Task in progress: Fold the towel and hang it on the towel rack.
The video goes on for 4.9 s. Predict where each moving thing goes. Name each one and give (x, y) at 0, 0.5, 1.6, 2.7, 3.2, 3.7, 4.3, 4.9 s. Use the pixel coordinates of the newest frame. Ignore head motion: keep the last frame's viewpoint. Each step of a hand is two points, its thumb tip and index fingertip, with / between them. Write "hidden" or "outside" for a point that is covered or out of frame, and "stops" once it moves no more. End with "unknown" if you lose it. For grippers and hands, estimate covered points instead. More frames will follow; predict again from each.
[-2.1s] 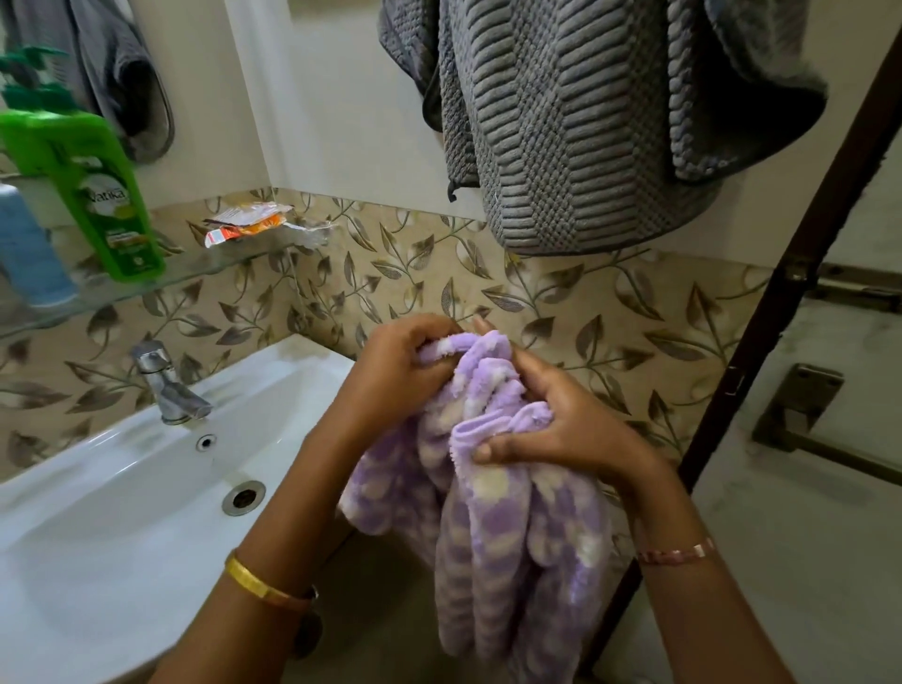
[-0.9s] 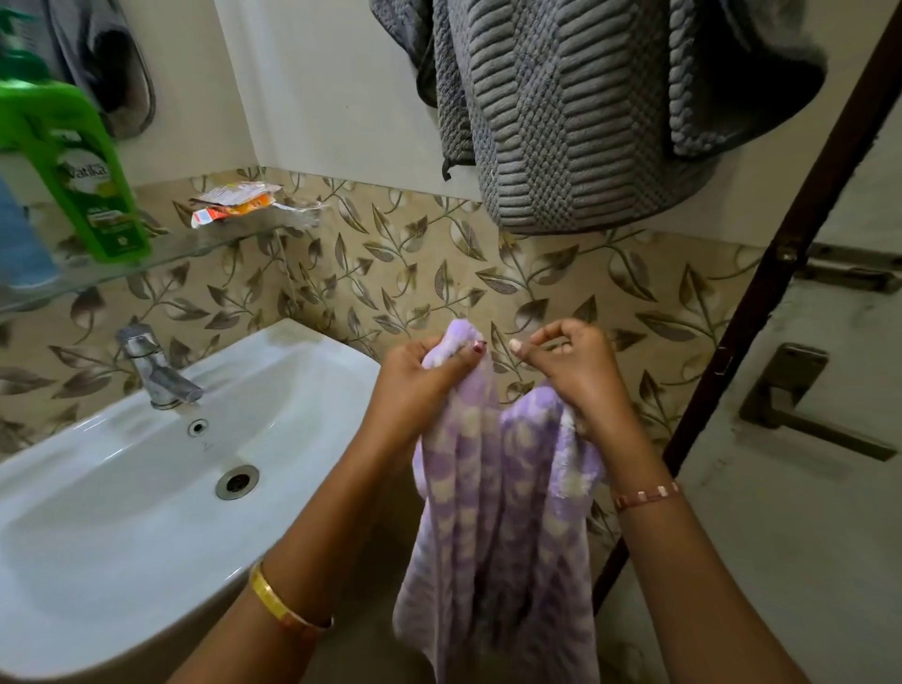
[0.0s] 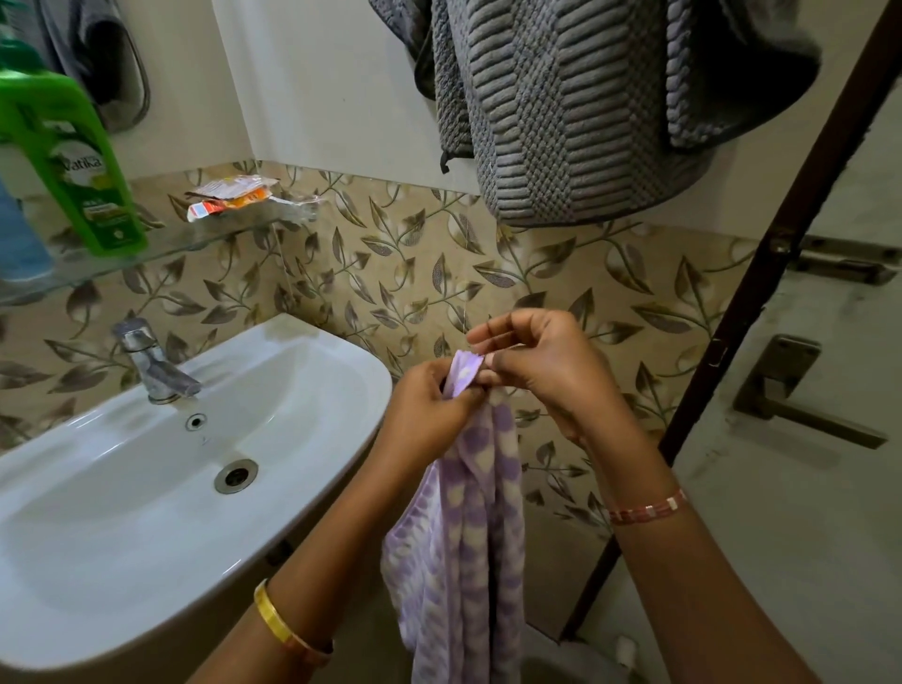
purple polka-dot towel: (465, 536) (449, 522) (432, 515) (443, 528) (410, 497) (409, 507) (397, 504) (425, 459)
left hand: (486, 382)/(494, 378) (463, 340)/(474, 355) (362, 292)/(377, 293) (433, 369)/(446, 357) (348, 309)/(360, 306) (458, 396)/(451, 342) (394, 341)/(408, 321) (398, 313)/(388, 288)
right hand: (488, 360)/(468, 343) (464, 381)/(468, 383) (465, 464)/(471, 432) (459, 343)/(459, 340) (496, 437)/(492, 436) (443, 362)/(432, 353) (513, 410)/(504, 407) (515, 334)/(524, 347)

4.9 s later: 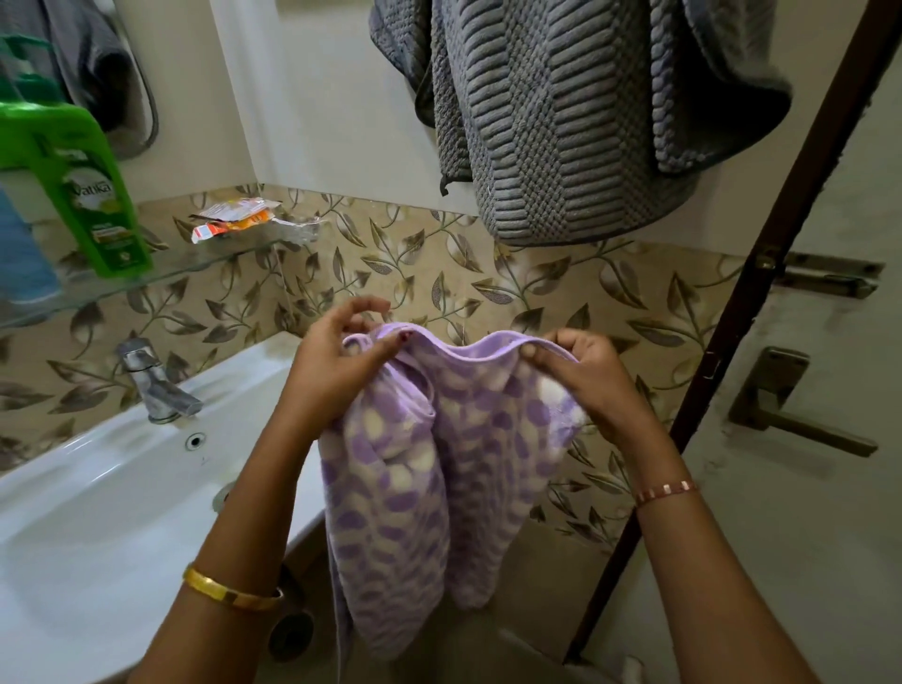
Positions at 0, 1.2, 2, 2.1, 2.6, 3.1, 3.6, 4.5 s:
purple polka-dot towel: (430, 472) (481, 521) (448, 483) (443, 477) (431, 448) (460, 450) (462, 428) (457, 435)
left hand: (402, 330)/(392, 306) (488, 355)/(489, 328) (391, 310)/(410, 267) (371, 311)/(389, 275) (310, 308)/(329, 273) (321, 279)/(327, 259) (350, 252)/(362, 237) (315, 266)/(325, 248)
right hand: (516, 349)/(524, 362) (486, 365)/(493, 359) (501, 446)/(537, 437) (510, 436)/(555, 423) (537, 401)/(552, 397) (573, 309)/(599, 293) (586, 266)/(625, 264) (578, 270)/(578, 262)

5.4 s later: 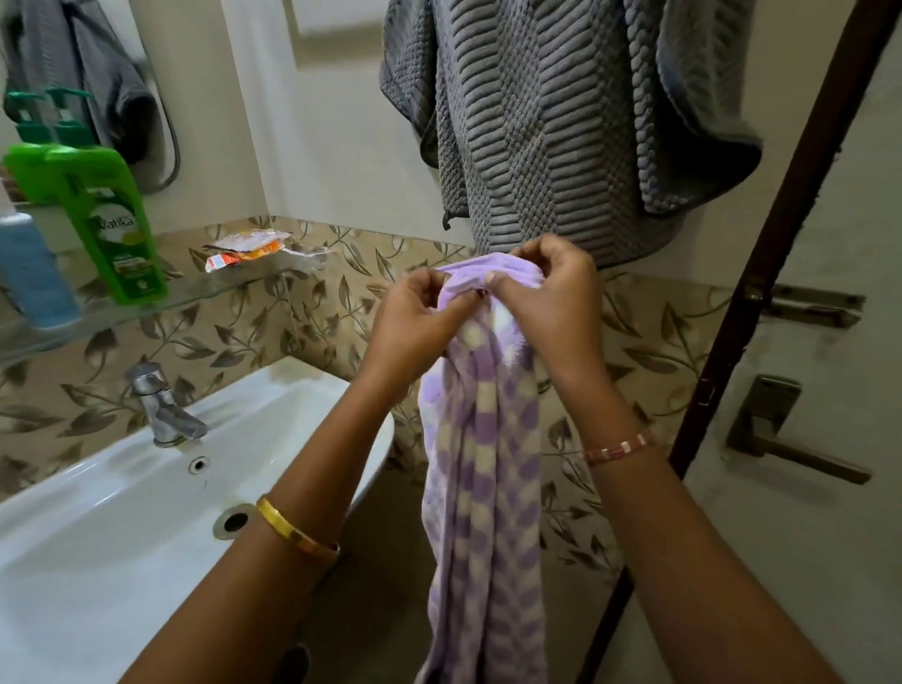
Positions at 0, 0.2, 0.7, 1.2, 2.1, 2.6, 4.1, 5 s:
purple polka-dot towel: (486, 472) (488, 469) (470, 465) (467, 444) (465, 425) (440, 457) (426, 486) (368, 346)
left hand: (475, 293)/(469, 290) (490, 305)/(479, 275) (474, 331)/(465, 283) (465, 439)/(449, 390) (440, 478)/(427, 451) (435, 432)/(438, 408) (381, 335)/(408, 352) (330, 222)/(363, 214)
right hand: (490, 274)/(506, 267) (497, 257)/(516, 250) (455, 256)/(466, 277) (425, 222)/(490, 257) (433, 203)/(496, 240) (400, 246)/(437, 255) (458, 351)/(454, 356) (407, 243)/(442, 166)

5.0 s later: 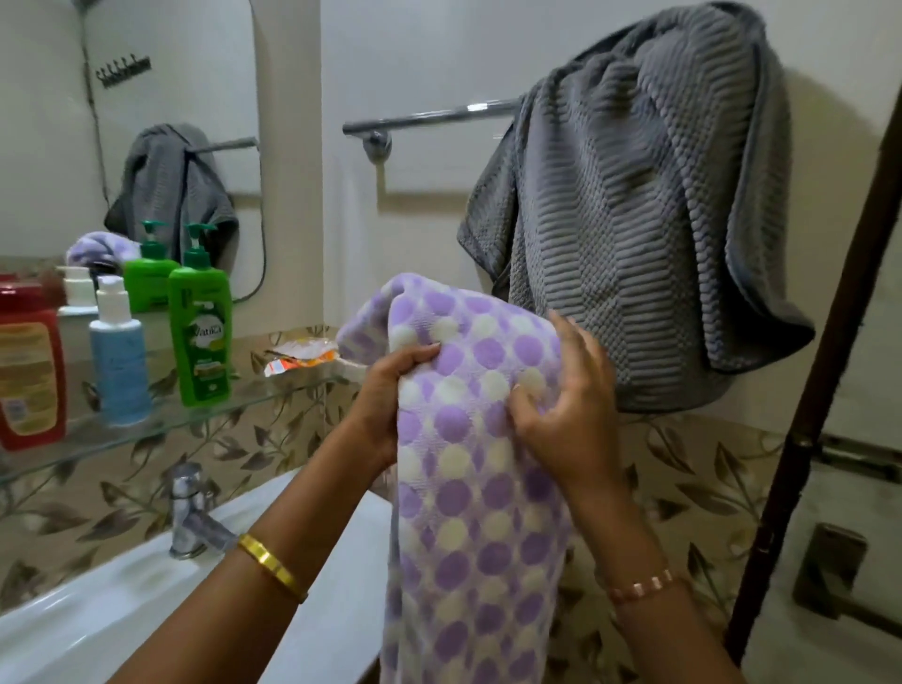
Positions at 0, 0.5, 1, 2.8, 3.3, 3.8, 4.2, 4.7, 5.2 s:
purple polka-dot towel: (468, 472) (455, 227) (450, 147) (457, 203) (461, 212) (459, 211) (466, 214) (443, 220) (419, 227)
left hand: (446, 357)/(470, 350) (502, 74)/(517, 74) outside unknown
right hand: (513, 379)/(544, 317) (467, 179)/(533, 105) (434, 44)/outside (448, 45)/(454, 56) (450, 65)/(456, 78) (448, 80)/(454, 84) (453, 70)/(450, 73) unknown

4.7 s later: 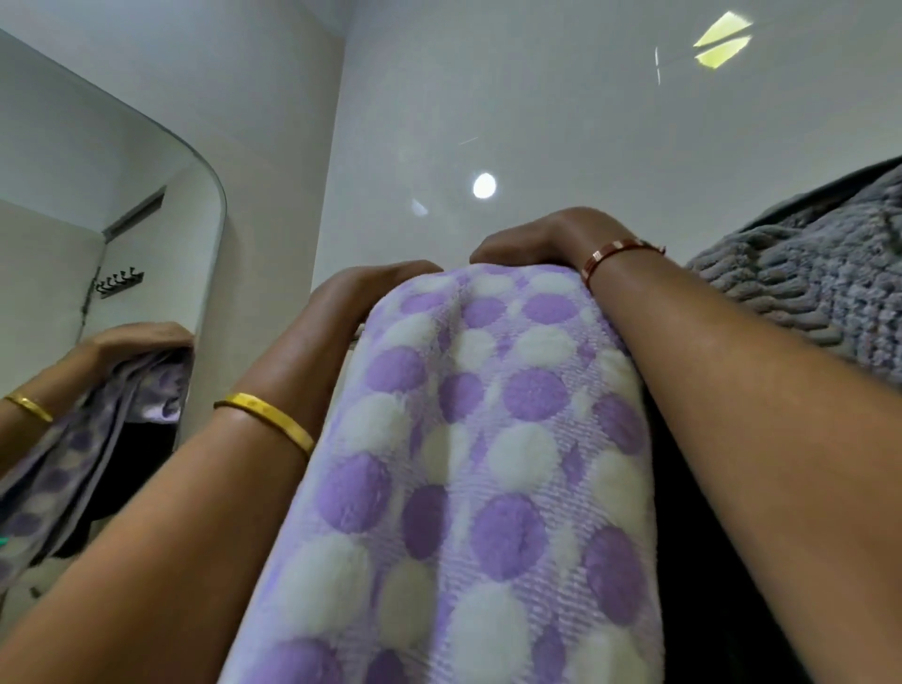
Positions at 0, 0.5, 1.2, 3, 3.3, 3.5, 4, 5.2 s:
purple polka-dot towel: (492, 489) (448, 502) (460, 545) (432, 550) (442, 545) (452, 553) (401, 541) (346, 534)
gray ribbed towel: (817, 275) (817, 275) (817, 275) (817, 275) (817, 275) (817, 275) (817, 275) outside

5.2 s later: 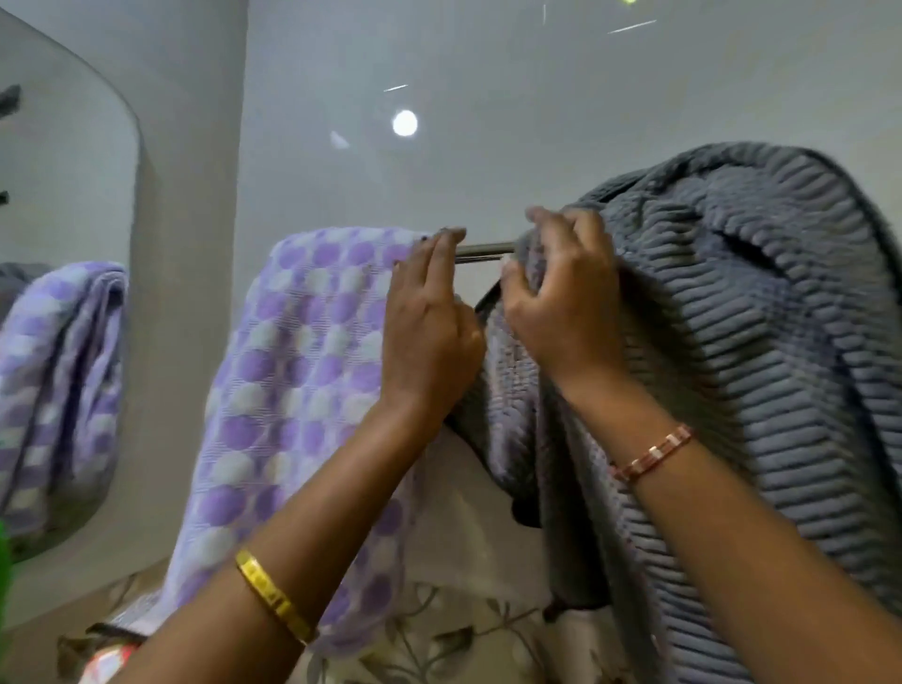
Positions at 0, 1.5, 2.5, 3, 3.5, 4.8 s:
purple polka-dot towel: (303, 416) (316, 430) stops
gray ribbed towel: (712, 367) (681, 442) (592, 444) (635, 554) outside outside
left hand: (449, 302)/(454, 229) (652, 269)/(632, 271) (585, 373)/(569, 367) (709, 597)/(664, 550) outside unknown
right hand: (508, 254)/(529, 208) (782, 355)/(775, 356) (711, 509)/(692, 433) (741, 484)/(772, 450) outside outside

